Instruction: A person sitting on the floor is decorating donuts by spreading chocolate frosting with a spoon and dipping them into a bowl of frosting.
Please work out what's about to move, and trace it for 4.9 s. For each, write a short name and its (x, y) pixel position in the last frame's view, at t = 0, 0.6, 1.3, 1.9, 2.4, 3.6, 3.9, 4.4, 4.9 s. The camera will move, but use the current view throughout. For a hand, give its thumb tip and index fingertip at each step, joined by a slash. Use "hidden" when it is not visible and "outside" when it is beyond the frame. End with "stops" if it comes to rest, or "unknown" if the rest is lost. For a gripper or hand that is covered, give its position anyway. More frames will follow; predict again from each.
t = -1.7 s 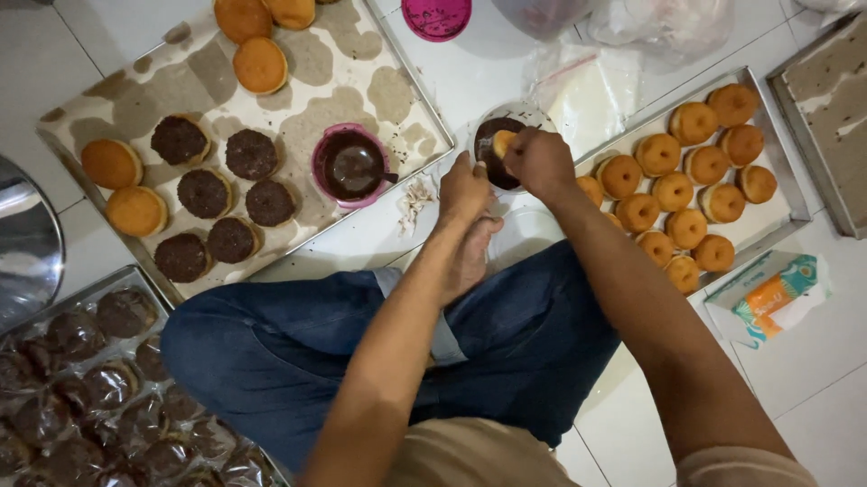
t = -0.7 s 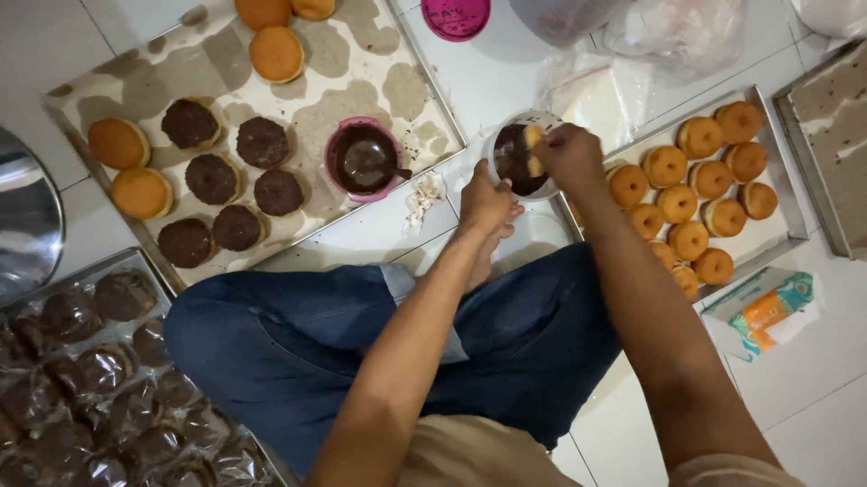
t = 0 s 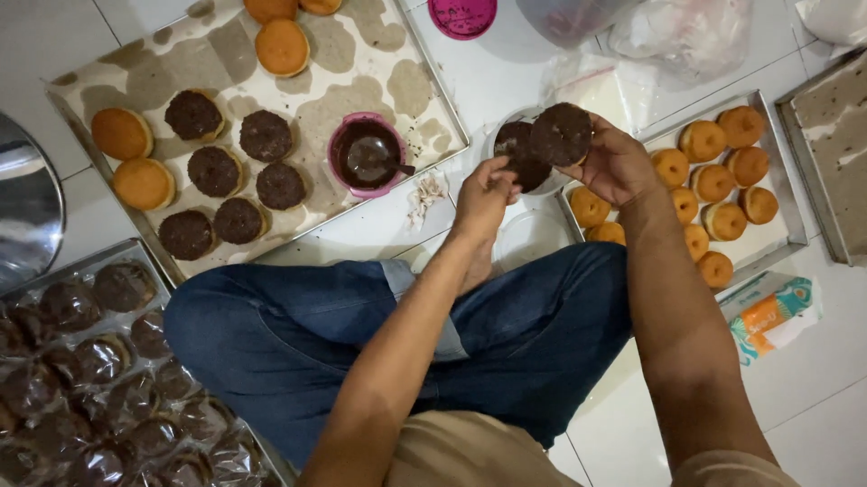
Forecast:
chocolate sprinkle donut: (561, 134) (547, 143) (547, 145) (316, 57) (180, 45) (165, 67) stops
golden ring donut: hidden hidden hidden outside outside outside outside outside (380, 218)
left hand: (504, 180)/(504, 159) (520, 172)/(518, 131) (520, 164)/(508, 132) (326, 202)/(338, 182) (237, 182)/(240, 160) (250, 178)/(254, 158) (263, 175)/(266, 156) (273, 170)/(275, 153) (370, 207)/(366, 176)
right hand: (587, 144)/(573, 114) (589, 118)/(562, 117) (576, 135)/(565, 121) (344, 34)/(330, 24) (192, 26)/(195, 25) outside outside outside (389, 217)/(387, 176)

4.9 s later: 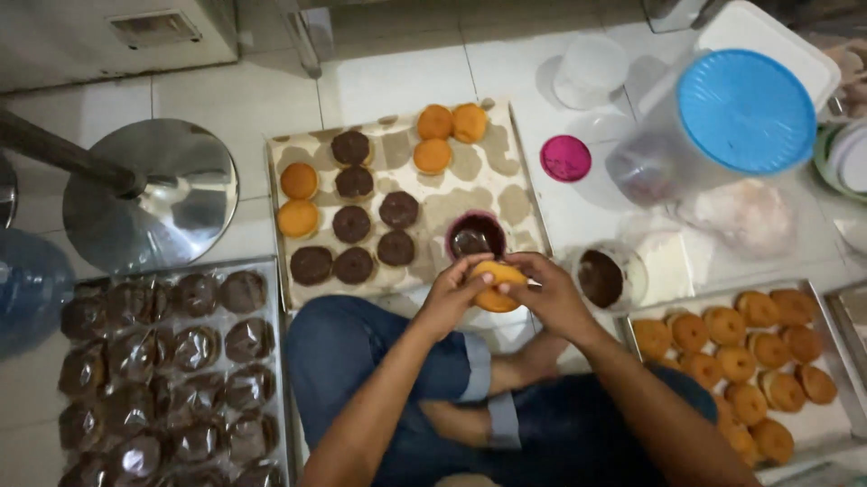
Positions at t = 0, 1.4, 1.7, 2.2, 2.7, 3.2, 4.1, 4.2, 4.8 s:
golden ring donut: (497, 285) (432, 224) (422, 225) (431, 230) (435, 229) (448, 230) (466, 236) (469, 237) (479, 244)
metal spoon: hidden (495, 245) (491, 247) (510, 238) (517, 235) (521, 231) (515, 238) (514, 241) (512, 244)
left hand: (491, 275)/(490, 252) (428, 213)/(416, 208) (423, 213)/(410, 207) (435, 218)/(420, 206) (416, 210)/(423, 210) (428, 209)/(438, 210) (432, 210)/(457, 218) (434, 211)/(459, 220) (441, 213)/(476, 222)
right hand: (502, 288)/(507, 257) (507, 246)/(501, 238) (505, 246)/(498, 242) (536, 238)/(525, 234) (558, 231)/(545, 231) (566, 225)/(551, 227) (566, 239)/(549, 238) (564, 244)/(546, 244) (556, 255)/(540, 253)

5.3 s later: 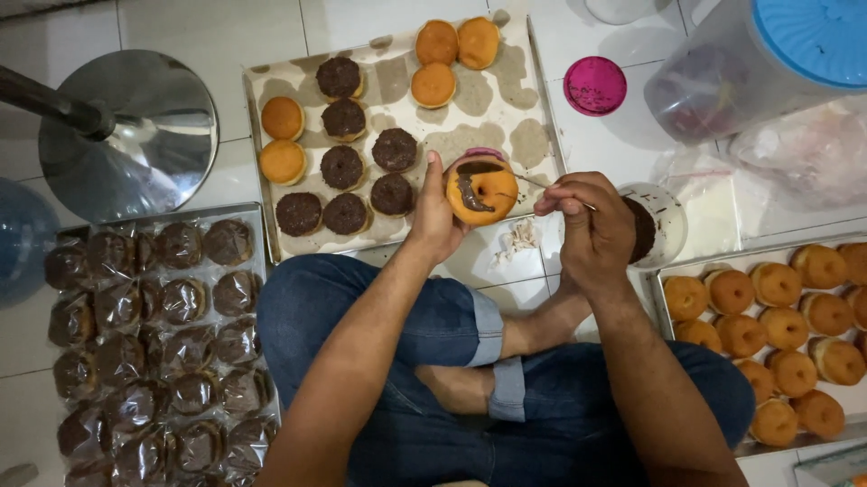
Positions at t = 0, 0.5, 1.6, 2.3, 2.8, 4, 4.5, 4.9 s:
golden ring donut: (481, 189) (462, 180) (434, 166) (444, 169) (460, 176) (472, 184) (468, 180) (465, 179)
metal spoon: (523, 179) (558, 159) (522, 181) (550, 164) (543, 164) (549, 161) stops
left hand: (432, 145)/(484, 165) (409, 145)/(457, 157) (374, 145)/(421, 149) (389, 145)/(432, 148) (402, 152)/(448, 156) (415, 149)/(475, 151) (410, 151)/(464, 151) (410, 150)/(459, 150)
right hand: (575, 196)/(554, 192) (622, 168)/(597, 161) (566, 168)/(545, 174) (612, 150)/(584, 155) (607, 157)/(579, 159) (611, 167)/(584, 166) (609, 161)/(583, 162) (613, 160)/(586, 163)

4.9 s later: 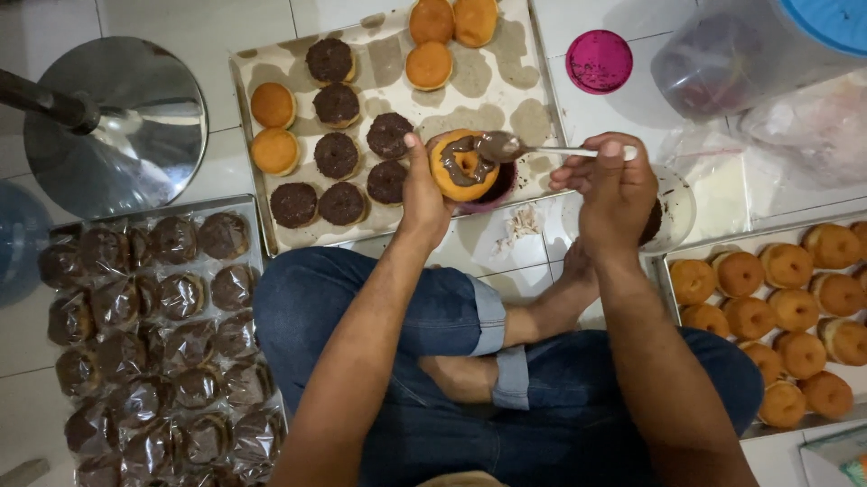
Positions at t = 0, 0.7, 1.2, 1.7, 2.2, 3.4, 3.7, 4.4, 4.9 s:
golden ring donut: (463, 165) (448, 155) (466, 161) (458, 158) (471, 163) (474, 162) stops
metal spoon: (553, 150) (538, 169) (539, 153) (532, 176) (531, 164) (529, 173) (550, 171) stops
left hand: (405, 137)/(457, 134) (386, 131)/(434, 123) (404, 139)/(457, 126) (395, 137)/(448, 126) (411, 136)/(465, 131) (437, 140)/(472, 132) (437, 142)/(473, 134) (446, 147)/(480, 128) (440, 144)/(474, 134)
right hand: (620, 142)/(591, 145) (602, 151)/(571, 161) (602, 155)/(576, 156) (596, 161)/(569, 166) (587, 165)/(566, 164) (581, 168)/(565, 171) (614, 162)/(594, 166) (610, 156)/(585, 164) (615, 152)/(591, 163)

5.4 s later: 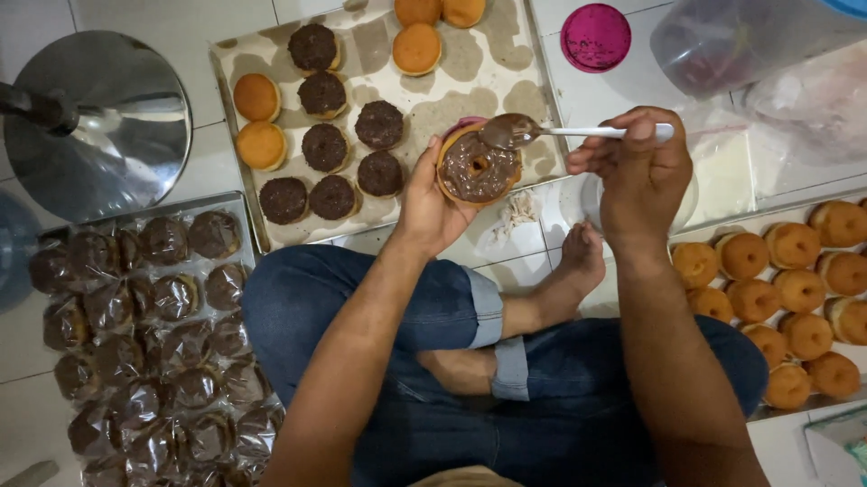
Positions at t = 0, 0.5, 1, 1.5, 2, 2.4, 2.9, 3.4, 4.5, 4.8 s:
golden ring donut: (478, 165) (484, 159) (485, 155) (483, 154) (487, 156) (492, 162) (484, 158) (462, 144) (483, 155) (490, 159)
metal spoon: (572, 131) (572, 140) (547, 180) (542, 171) (546, 176) (578, 152) (590, 149) (584, 164) (549, 174) (554, 175)
left hand: (438, 136)/(481, 123) (443, 145)/(474, 112) (444, 151)/(471, 112) (443, 150)/(466, 110) (450, 153)/(472, 115) (456, 157)/(485, 115) (443, 147)/(478, 110) (419, 141)/(462, 118) (440, 141)/(477, 116) (446, 144)/(479, 117)
right hand: (652, 120)/(621, 125) (645, 135)/(624, 140) (597, 179)/(591, 177) (603, 172)/(590, 173) (598, 182)/(588, 176) (647, 158)/(633, 152) (655, 143)/(635, 148) (657, 154)/(634, 161) (603, 181)/(592, 178) (603, 182)/(595, 180)

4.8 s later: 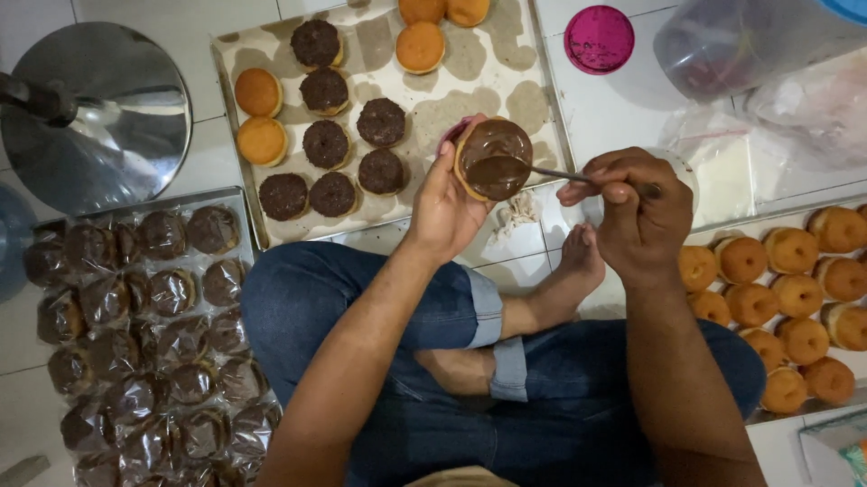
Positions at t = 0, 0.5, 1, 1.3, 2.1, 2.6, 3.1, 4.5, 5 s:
golden ring donut: (493, 158) (496, 162) (486, 162) (476, 154) (487, 149) stops
metal spoon: (558, 174) (610, 141) (590, 149) (583, 155) (600, 141) (557, 173) (563, 170) (596, 161) (605, 153)
left hand: (449, 142)/(482, 116) (454, 148)/(490, 116) (445, 146)/(491, 121) (434, 141)/(485, 120) (444, 151)/(466, 125) (440, 147)/(468, 120) (444, 147)/(473, 121) (451, 148)/(485, 117) (439, 145)/(477, 123)
right hand: (608, 183)/(599, 181) (688, 140)/(665, 142) (652, 173)/(633, 166) (641, 192)/(621, 179) (672, 141)/(646, 145) (621, 167)/(603, 170) (630, 160)/(610, 167) (659, 161)/(644, 159) (676, 148)/(658, 149)

